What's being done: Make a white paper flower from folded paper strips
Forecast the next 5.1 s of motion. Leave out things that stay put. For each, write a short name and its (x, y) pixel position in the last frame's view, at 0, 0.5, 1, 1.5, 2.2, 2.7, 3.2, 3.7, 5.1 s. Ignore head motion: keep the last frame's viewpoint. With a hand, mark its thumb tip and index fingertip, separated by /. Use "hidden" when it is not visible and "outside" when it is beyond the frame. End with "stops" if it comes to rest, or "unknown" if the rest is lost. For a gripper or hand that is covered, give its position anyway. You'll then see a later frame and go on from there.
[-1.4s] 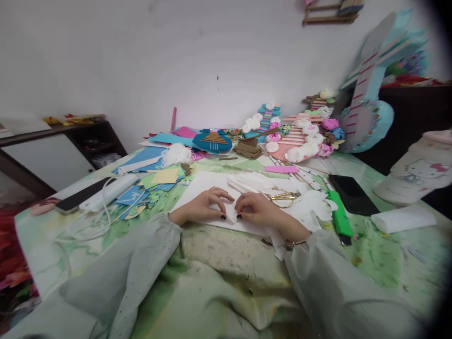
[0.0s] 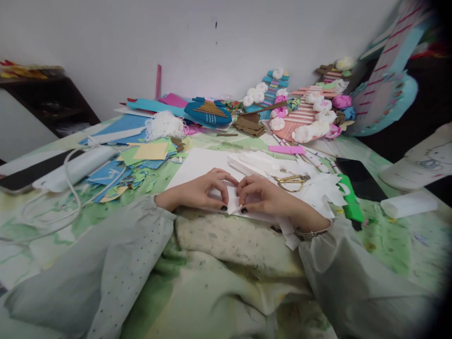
small white paper piece: (233, 202) (233, 198) (231, 196) (231, 195) (232, 194) (232, 191) (234, 194) (238, 192) (231, 197)
left hand: (225, 208)/(226, 209) (227, 203)/(228, 204) (226, 197)/(226, 195) (180, 228)/(190, 201) (180, 232)/(188, 201) (183, 232)/(188, 201) (224, 212)/(234, 194) (237, 193)/(239, 198) (224, 200)/(228, 203)
right hand: (241, 209)/(242, 210) (241, 202)/(239, 204) (239, 201)/(237, 201) (244, 198)/(239, 201) (246, 196)/(240, 201) (245, 197)/(239, 199) (249, 194)/(241, 195) (247, 193)/(240, 192) (244, 200)/(237, 202)

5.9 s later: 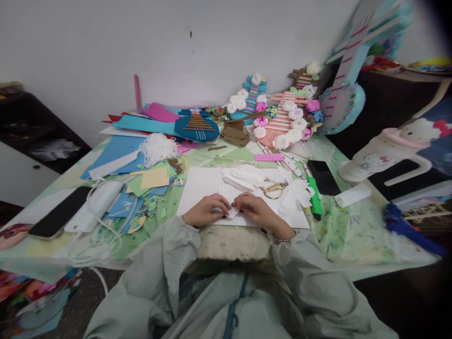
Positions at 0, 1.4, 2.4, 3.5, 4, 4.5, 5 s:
left hand: (227, 214)/(231, 216) (227, 214)/(229, 215) (227, 214)/(229, 214) (228, 214)/(229, 216) (226, 217)/(230, 218) (226, 233)/(231, 218) (226, 234)/(231, 219)
right hand: (245, 209)/(236, 212) (239, 212)/(236, 214) (236, 211)/(236, 213) stops

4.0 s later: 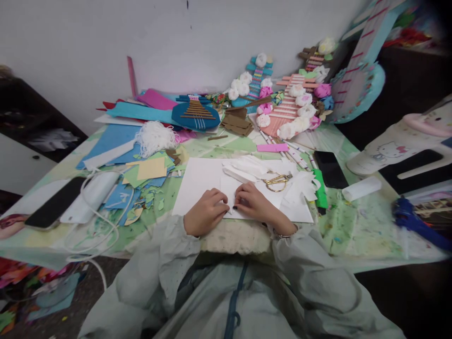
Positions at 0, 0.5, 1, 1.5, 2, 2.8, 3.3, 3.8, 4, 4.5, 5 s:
left hand: (226, 210)/(230, 211) (225, 226)/(231, 211) (225, 227)/(231, 212) (225, 227)/(232, 211) (225, 227)/(232, 211) (225, 227)/(232, 211) (226, 228)/(233, 210) (226, 228)/(232, 213) (226, 227)/(232, 212) (228, 234)/(234, 213) (229, 234)/(235, 213)

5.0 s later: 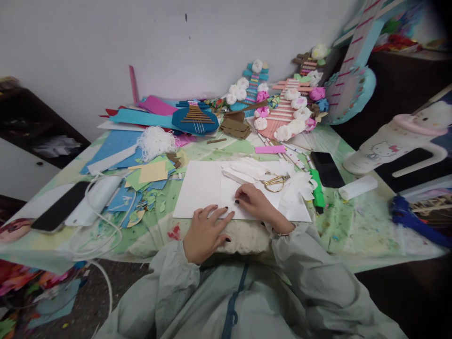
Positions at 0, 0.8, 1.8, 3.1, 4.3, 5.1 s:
small white paper piece: (234, 206) (228, 206) (223, 207) (311, 187) hidden hidden
right hand: (239, 201)/(237, 199) (231, 208)/(234, 201) (222, 205)/(228, 200) (323, 187)/(323, 175) (240, 225)/(232, 214) (241, 226)/(233, 216)

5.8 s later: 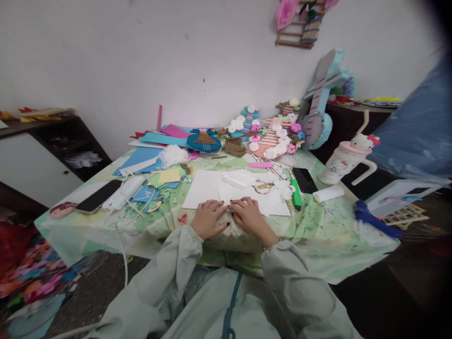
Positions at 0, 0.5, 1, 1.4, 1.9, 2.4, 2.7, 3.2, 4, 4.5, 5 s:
small white paper piece: hidden hidden hidden hidden hidden (233, 205) (233, 204) (229, 200) (227, 199) (226, 199) (225, 193)
left hand: (226, 223)/(229, 207) (227, 223)/(229, 207) (222, 216)/(223, 200) (234, 225)/(234, 207) (227, 211)/(227, 195) (231, 213)/(236, 208) (229, 209)/(236, 205) (225, 204)/(229, 202) (219, 205)/(224, 205) (220, 204)/(226, 208) (219, 196)/(225, 198)
right hand: (235, 214)/(228, 208) (235, 214)/(229, 207) (233, 214)/(232, 198) (234, 215)/(232, 200) (245, 209)/(238, 197) (238, 208)/(233, 207) (238, 206)/(234, 205) (236, 210)/(231, 203) (235, 204)/(230, 203) (235, 203)/(229, 205) (234, 196)/(228, 198)

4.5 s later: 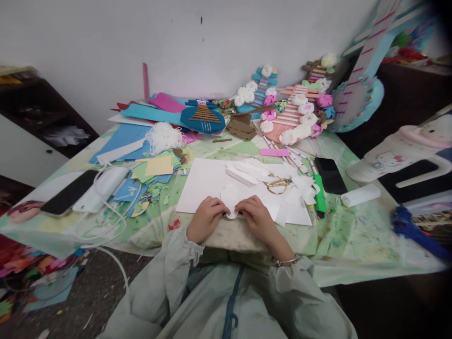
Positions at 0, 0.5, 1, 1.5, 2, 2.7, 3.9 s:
left hand: (223, 211)/(231, 215) (222, 200)/(230, 202) (224, 207)/(229, 209) (224, 209)/(230, 213) (227, 208)/(230, 206) (228, 208)/(230, 209) (225, 211)/(230, 211)
right hand: (243, 210)/(235, 213) (242, 200)/(233, 203) (243, 205)/(236, 207) (242, 208)/(233, 210) (240, 208)/(235, 206) (239, 208)/(235, 208) (237, 208)/(231, 210)

